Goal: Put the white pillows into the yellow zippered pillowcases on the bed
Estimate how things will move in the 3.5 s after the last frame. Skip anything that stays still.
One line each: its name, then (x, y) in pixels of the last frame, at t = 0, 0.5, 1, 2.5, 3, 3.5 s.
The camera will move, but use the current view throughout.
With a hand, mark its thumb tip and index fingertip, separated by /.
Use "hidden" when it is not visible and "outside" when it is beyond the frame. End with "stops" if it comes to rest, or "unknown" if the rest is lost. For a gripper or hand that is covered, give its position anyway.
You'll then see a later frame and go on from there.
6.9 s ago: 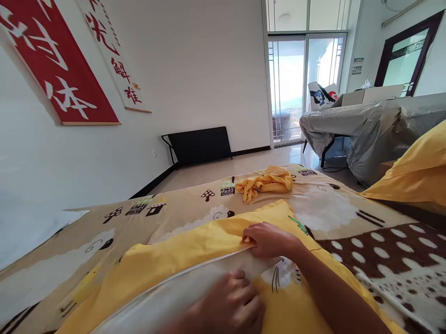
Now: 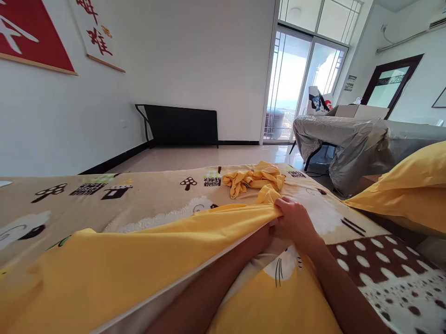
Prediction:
yellow zippered pillowcase: (188, 260) (178, 266) (173, 266) (175, 266) (177, 265) (179, 265)

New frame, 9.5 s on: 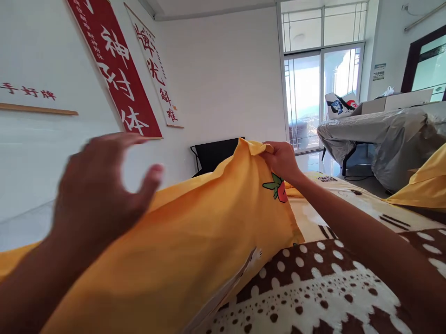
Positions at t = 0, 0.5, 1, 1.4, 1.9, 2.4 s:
yellow zippered pillowcase: (167, 255) (191, 251) (190, 231) (207, 226) (214, 226) (188, 239)
white pillow: (220, 299) (244, 276) (172, 245) (213, 265) (220, 270) (186, 281)
right hand: (260, 148)/(268, 158) (277, 204)/(271, 193) (264, 233)/(260, 235) (294, 231)/(297, 234) (269, 216)/(267, 205) (289, 239)/(287, 236)

